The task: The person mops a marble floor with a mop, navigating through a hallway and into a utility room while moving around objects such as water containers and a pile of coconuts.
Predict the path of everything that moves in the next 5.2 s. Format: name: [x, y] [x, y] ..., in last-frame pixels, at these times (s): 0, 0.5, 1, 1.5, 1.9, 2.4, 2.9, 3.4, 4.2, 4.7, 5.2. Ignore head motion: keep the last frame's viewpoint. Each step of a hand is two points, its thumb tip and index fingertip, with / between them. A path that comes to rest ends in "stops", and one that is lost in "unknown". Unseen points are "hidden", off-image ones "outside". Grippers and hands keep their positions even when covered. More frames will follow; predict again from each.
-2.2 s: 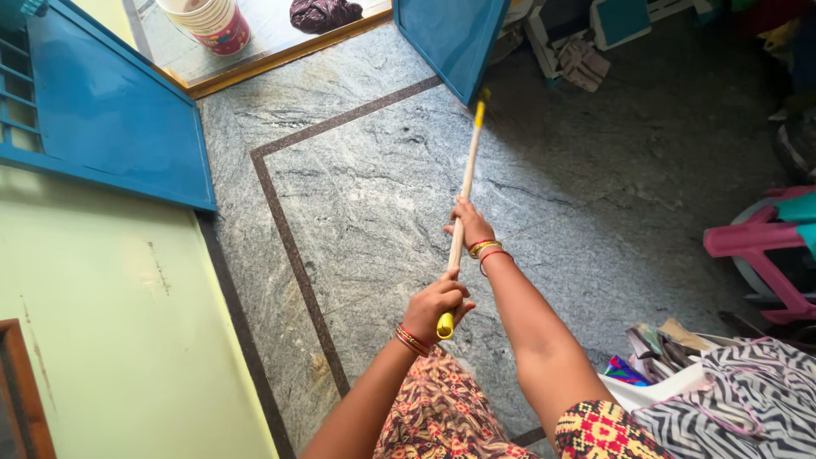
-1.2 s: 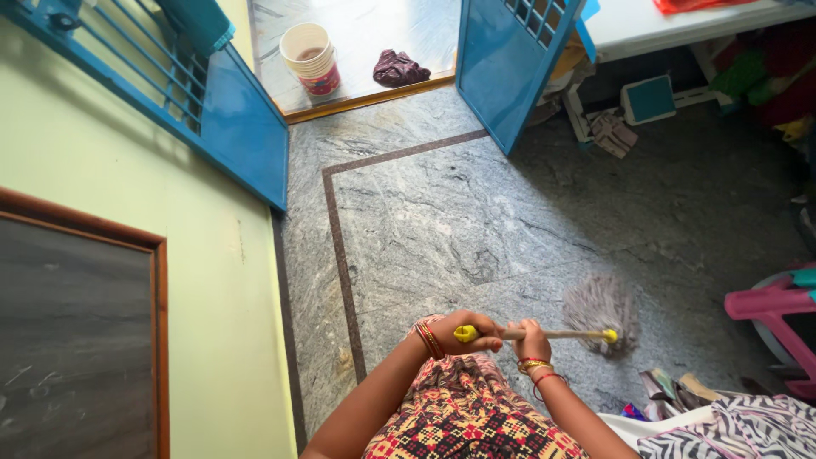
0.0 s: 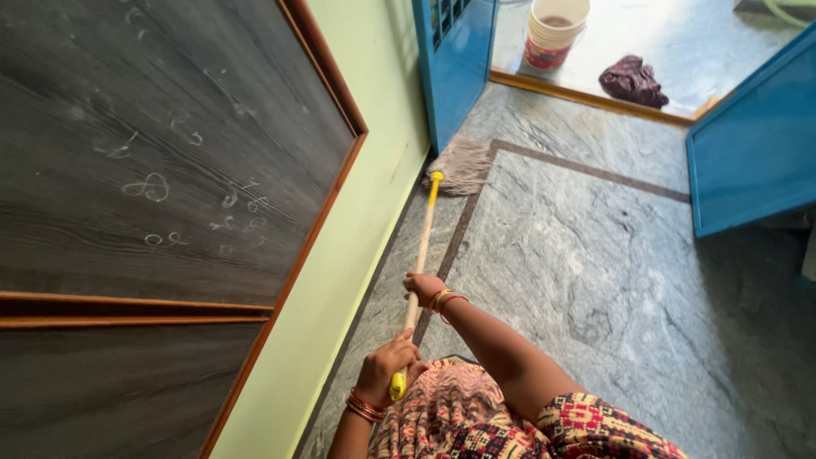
string mop with pale handle and yellow ends: [423, 249] [518, 248] [677, 320] [611, 297] [445, 285] [462, 275] [662, 323] [703, 407] [444, 301] [378, 371] [395, 355]
left hand: [426, 363]/[409, 363] [500, 354]/[487, 352] [626, 423]/[617, 409] [542, 379]/[532, 371] [408, 406]/[398, 406] [439, 382]/[428, 387] [618, 407]/[603, 397] [628, 452]/[617, 440] [419, 431]/[412, 431] outside [434, 441]/[406, 450]
right hand: [401, 294]/[410, 288] [479, 282]/[480, 276] [607, 329]/[612, 329] [546, 308]/[553, 307] [417, 323]/[418, 315] [433, 318]/[434, 310] [595, 336]/[600, 332] [625, 384]/[637, 391] [430, 342]/[432, 335] [377, 414]/[381, 405] [386, 394]/[392, 385]

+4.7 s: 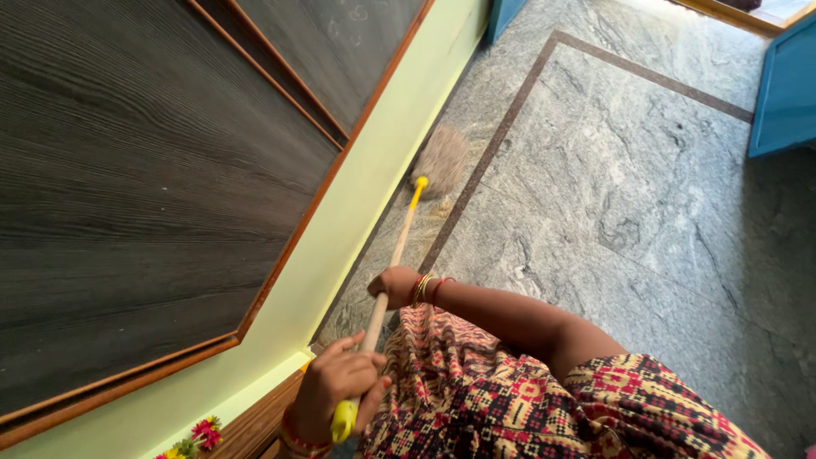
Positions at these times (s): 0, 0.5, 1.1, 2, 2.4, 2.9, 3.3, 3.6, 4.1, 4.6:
string mop with pale handle and yellow ends: [395, 259] [417, 244] [522, 179] [719, 249] [683, 190] [533, 93] [486, 81] [536, 70] [697, 133] [732, 270]
left hand: [383, 379]/[366, 392] [463, 313]/[435, 316] [509, 267]/[495, 268] [649, 268]/[649, 260] [619, 202]/[613, 195] [471, 153]/[460, 146] [444, 154]/[435, 152] [498, 129]/[492, 128] [645, 174]/[639, 169] [670, 273]/[667, 265]
right hand: [380, 306]/[386, 298] [393, 288]/[400, 281] [483, 214]/[485, 207] [652, 231]/[664, 242] [613, 181]/[625, 190] [473, 119]/[486, 120] [431, 130]/[445, 126] [486, 117]/[486, 110] [625, 143]/[631, 147] [667, 241]/[677, 254]

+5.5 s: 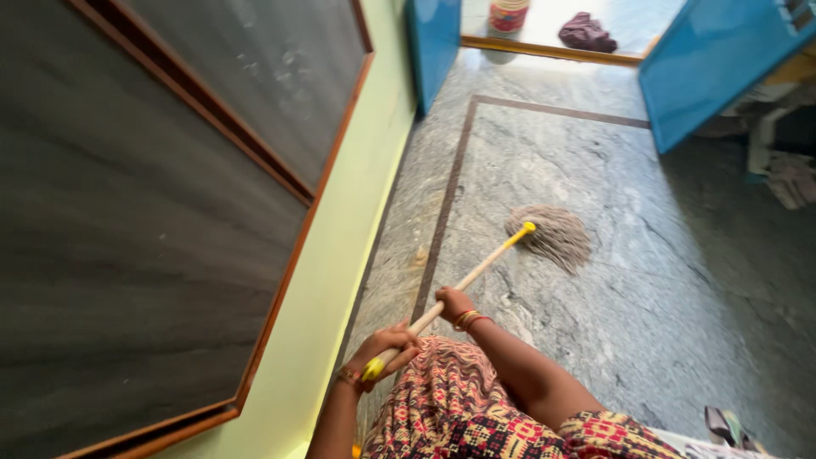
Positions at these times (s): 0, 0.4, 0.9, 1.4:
string mop with pale handle and yellow ends: [468, 280] [392, 297] [495, 265] [663, 330]
left hand: [418, 352]/[412, 354] [364, 394]/[358, 400] [486, 349]/[474, 347] [630, 399]/[616, 389]
right hand: [432, 305]/[435, 301] [371, 335]/[373, 331] [469, 297]/[469, 291] [603, 335]/[607, 330]

